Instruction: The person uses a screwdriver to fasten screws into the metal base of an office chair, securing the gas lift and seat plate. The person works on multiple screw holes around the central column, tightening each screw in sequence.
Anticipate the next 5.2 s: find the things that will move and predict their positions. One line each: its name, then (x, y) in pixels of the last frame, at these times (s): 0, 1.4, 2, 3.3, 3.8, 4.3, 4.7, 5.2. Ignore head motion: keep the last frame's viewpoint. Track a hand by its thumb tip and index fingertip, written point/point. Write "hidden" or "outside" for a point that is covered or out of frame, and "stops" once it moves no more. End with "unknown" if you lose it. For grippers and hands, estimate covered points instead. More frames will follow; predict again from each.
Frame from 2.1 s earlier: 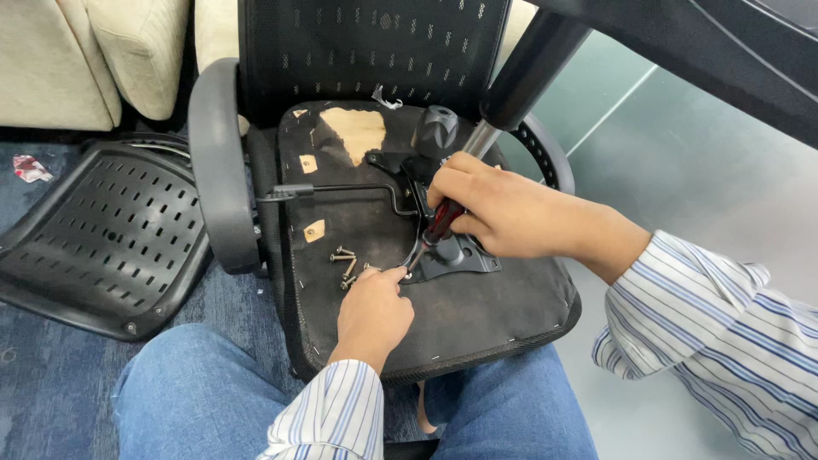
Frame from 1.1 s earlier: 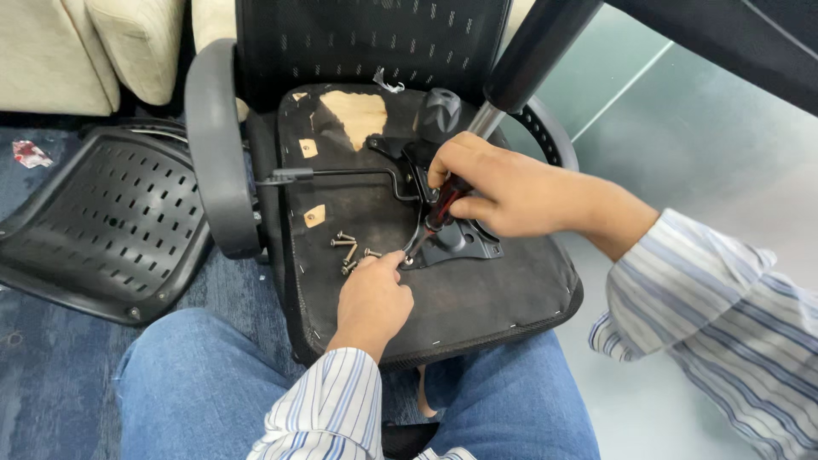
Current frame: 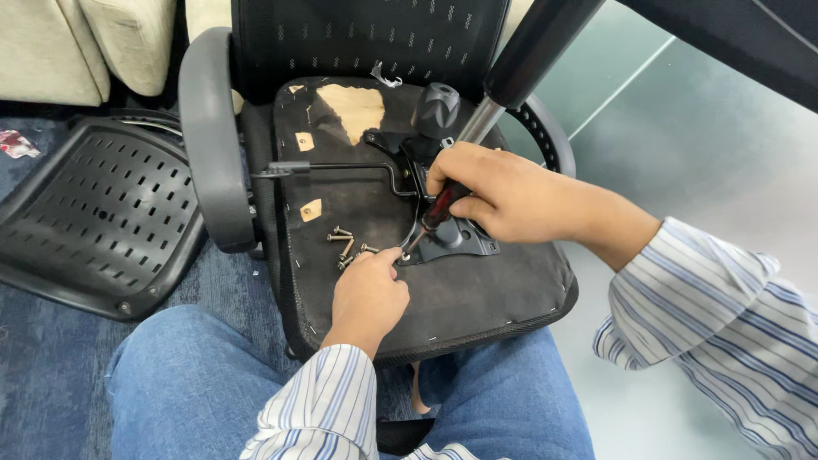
red and black screwdriver: (433, 216) (436, 213) (431, 216) (465, 222) (448, 227) (494, 230) (513, 253) (487, 272)
left hand: (393, 288)/(397, 252) (394, 287)/(397, 254) (393, 289)/(398, 256) (405, 261)/(390, 260) (407, 261)/(396, 263) (406, 261)/(398, 255) (394, 255)/(393, 248) (395, 252)/(387, 247)
right hand: (455, 215)/(440, 191) (447, 216)/(459, 193) (443, 219)/(427, 193) (487, 219)/(490, 198) (467, 228)/(465, 213) (518, 230)/(510, 214) (545, 255)/(531, 260) (521, 276)/(507, 281)

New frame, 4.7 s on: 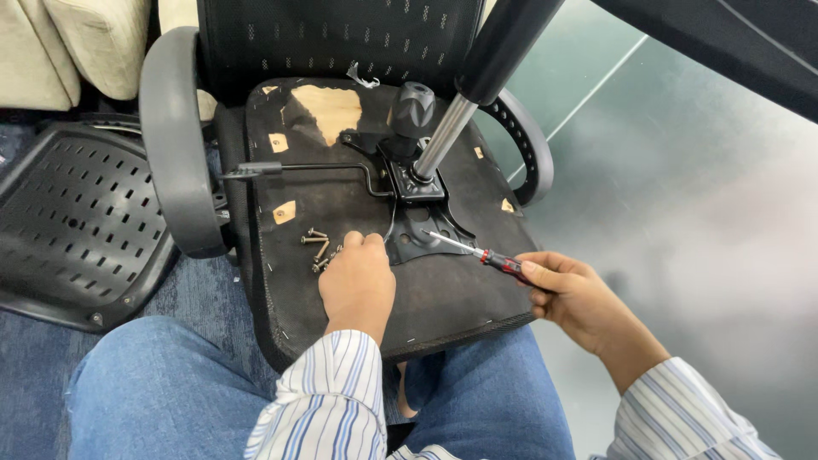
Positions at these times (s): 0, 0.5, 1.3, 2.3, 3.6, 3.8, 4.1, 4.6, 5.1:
red and black screwdriver: (493, 259) (467, 279) (497, 218) (483, 218) (479, 220) (476, 221) (516, 220) (546, 244) (524, 264)
black office chair seat with gas lift: (396, 217) (396, 217) (396, 217) (396, 217) (396, 217) (396, 217) (396, 217) (399, 211) (372, 208)
left hand: (374, 260)/(373, 254) (374, 258)/(366, 252) (364, 249)/(362, 245) (368, 255)/(362, 249) (370, 267)/(358, 235) (369, 268)/(358, 235) (380, 256)/(363, 241) (380, 254)/(367, 250) (382, 248)/(374, 240)
right hand: (525, 262)/(512, 267) (500, 283)/(487, 288) (487, 259)/(487, 232) (481, 263)/(473, 239) (480, 267)/(471, 238) (478, 269)/(474, 246) (497, 262)/(492, 237) (528, 264)/(530, 260) (505, 286)/(508, 283)

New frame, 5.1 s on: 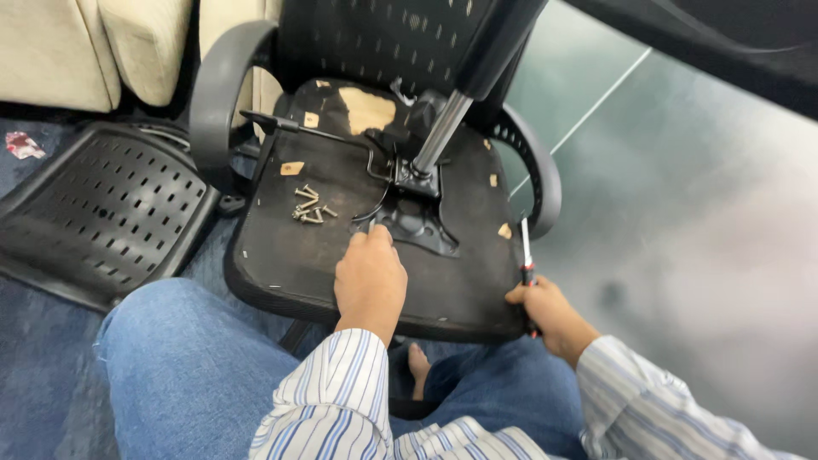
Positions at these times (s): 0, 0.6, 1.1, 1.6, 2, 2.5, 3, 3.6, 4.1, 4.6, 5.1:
red and black screwdriver: (528, 273) (482, 304) (481, 309) (481, 309) (482, 310) (481, 282) (461, 228) (451, 222) (442, 216) (435, 223) (419, 222)
black office chair seat with gas lift: (386, 211) (356, 209) (363, 212) stops
left hand: (393, 251)/(386, 245) (399, 252)/(398, 249) (399, 248)/(402, 247) (399, 253)/(400, 254) (399, 254)/(399, 254) (393, 262)/(393, 252) (395, 264)/(395, 253) (395, 267)/(394, 253) (386, 271)/(394, 251) (378, 275)/(394, 250) (381, 278)/(395, 252)
right hand: (510, 294)/(512, 291) (464, 331)/(476, 330) (463, 335)/(475, 335) (462, 337)/(475, 336) (464, 338)/(477, 338) (505, 294)/(509, 275) (477, 229)/(487, 201) (468, 220)/(465, 188) (453, 214)/(442, 185) (444, 226)/(439, 201) (428, 229)/(413, 209)

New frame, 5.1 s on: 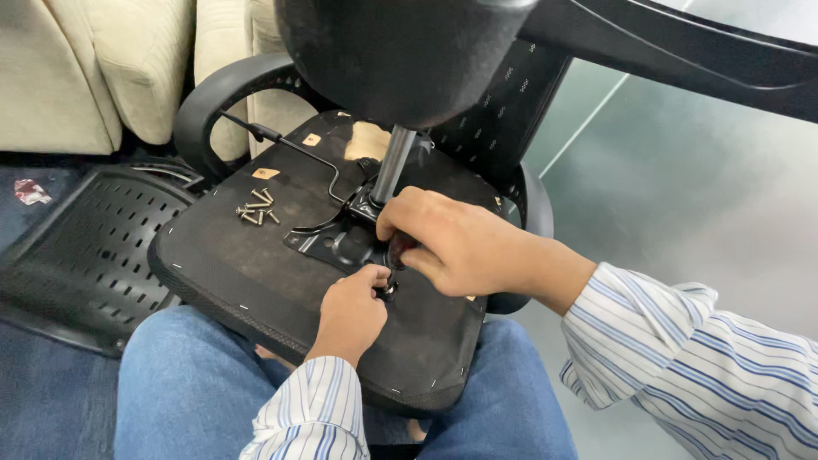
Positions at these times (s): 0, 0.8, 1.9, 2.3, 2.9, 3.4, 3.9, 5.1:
red and black screwdriver: (396, 252) (407, 247) (415, 251) (411, 251) (414, 247) (411, 245) (417, 247) (415, 250)
right hand: (407, 259)/(389, 238) (409, 242)/(402, 222) (413, 237)/(426, 216) (408, 235)/(419, 216) (416, 240)/(418, 211) (417, 251)/(409, 221) (418, 236)/(426, 212) (433, 252)/(414, 224)

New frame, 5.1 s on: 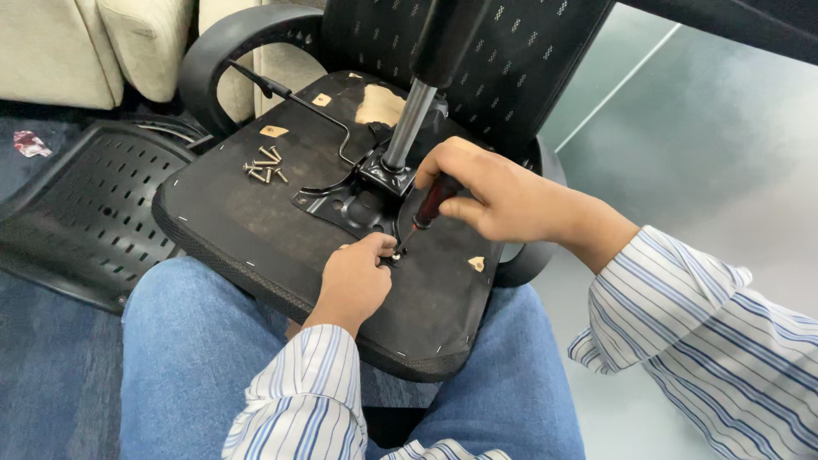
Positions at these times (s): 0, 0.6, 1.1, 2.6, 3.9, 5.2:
red and black screwdriver: (427, 212) (429, 210) (425, 212) (410, 215) (420, 209) (441, 210)
right hand: (445, 215)/(427, 185) (445, 209)/(441, 181) (426, 199)/(434, 173) (413, 195)/(416, 178) (430, 193)/(413, 151) (458, 199)/(460, 171)

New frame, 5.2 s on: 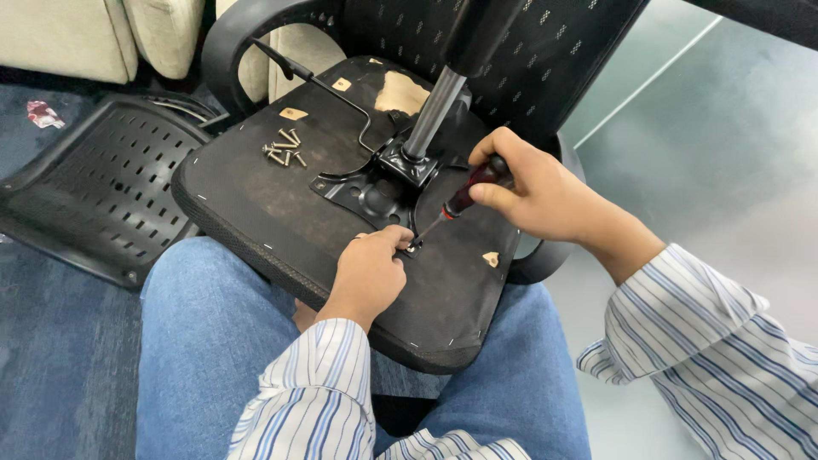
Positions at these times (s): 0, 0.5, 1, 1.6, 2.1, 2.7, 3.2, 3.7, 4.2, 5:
right hand: (476, 195)/(480, 167) (462, 185)/(473, 169) (452, 189)/(468, 169) (472, 209)/(460, 180) (469, 208)/(462, 179) (450, 206)/(453, 181) (468, 203)/(464, 176) (457, 203)/(455, 175) (467, 201)/(460, 177) (459, 188)/(474, 174)

